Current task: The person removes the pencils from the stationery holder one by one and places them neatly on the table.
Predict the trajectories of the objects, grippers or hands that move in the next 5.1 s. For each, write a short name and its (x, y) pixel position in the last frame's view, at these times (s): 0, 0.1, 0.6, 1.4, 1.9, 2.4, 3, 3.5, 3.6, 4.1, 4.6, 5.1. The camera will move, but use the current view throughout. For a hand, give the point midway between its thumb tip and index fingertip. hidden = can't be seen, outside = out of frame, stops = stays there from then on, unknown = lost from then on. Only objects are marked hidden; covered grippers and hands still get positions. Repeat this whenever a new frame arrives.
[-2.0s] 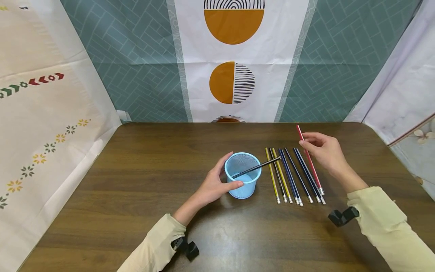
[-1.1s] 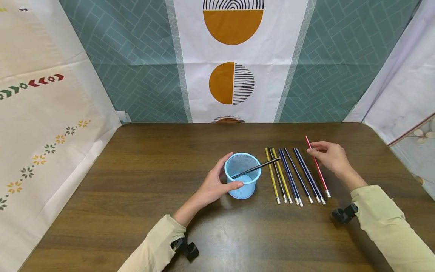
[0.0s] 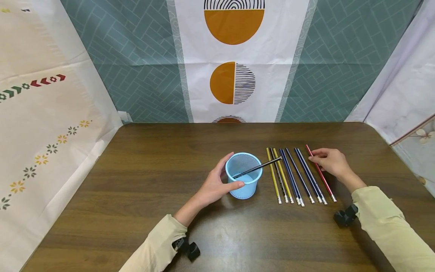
black and white striped pencil: (258, 168) (258, 168) (258, 168) (258, 168) (258, 168) (258, 168) (258, 168) (257, 168) (256, 168) (259, 164) (263, 158) (268, 154)
right hand: (309, 156) (309, 157) (309, 157) (308, 152) (290, 156) (268, 164) (259, 166) (257, 167) (257, 166) (259, 161) (265, 155) (270, 149)

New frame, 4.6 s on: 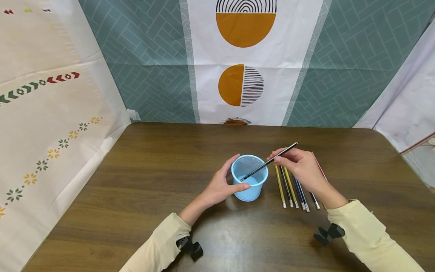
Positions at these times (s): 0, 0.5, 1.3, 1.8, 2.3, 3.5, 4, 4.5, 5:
black and white striped pencil: (270, 161) (275, 157) (283, 146) (294, 146) (299, 152) (307, 161) (312, 163) (319, 165) (327, 167)
right hand: (272, 158) (278, 151) (285, 140) (293, 134) (294, 137) (300, 141) (304, 143) (310, 145) (317, 148)

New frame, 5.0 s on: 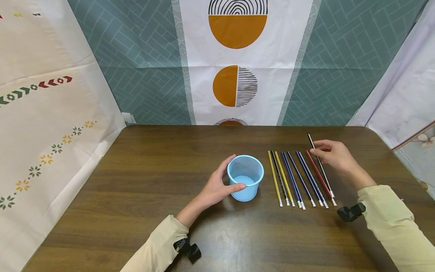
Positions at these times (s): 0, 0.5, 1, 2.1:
black and white striped pencil: (321, 165) (328, 170) (330, 174) (327, 177)
right hand: (311, 147) (315, 152) (318, 157) (317, 160)

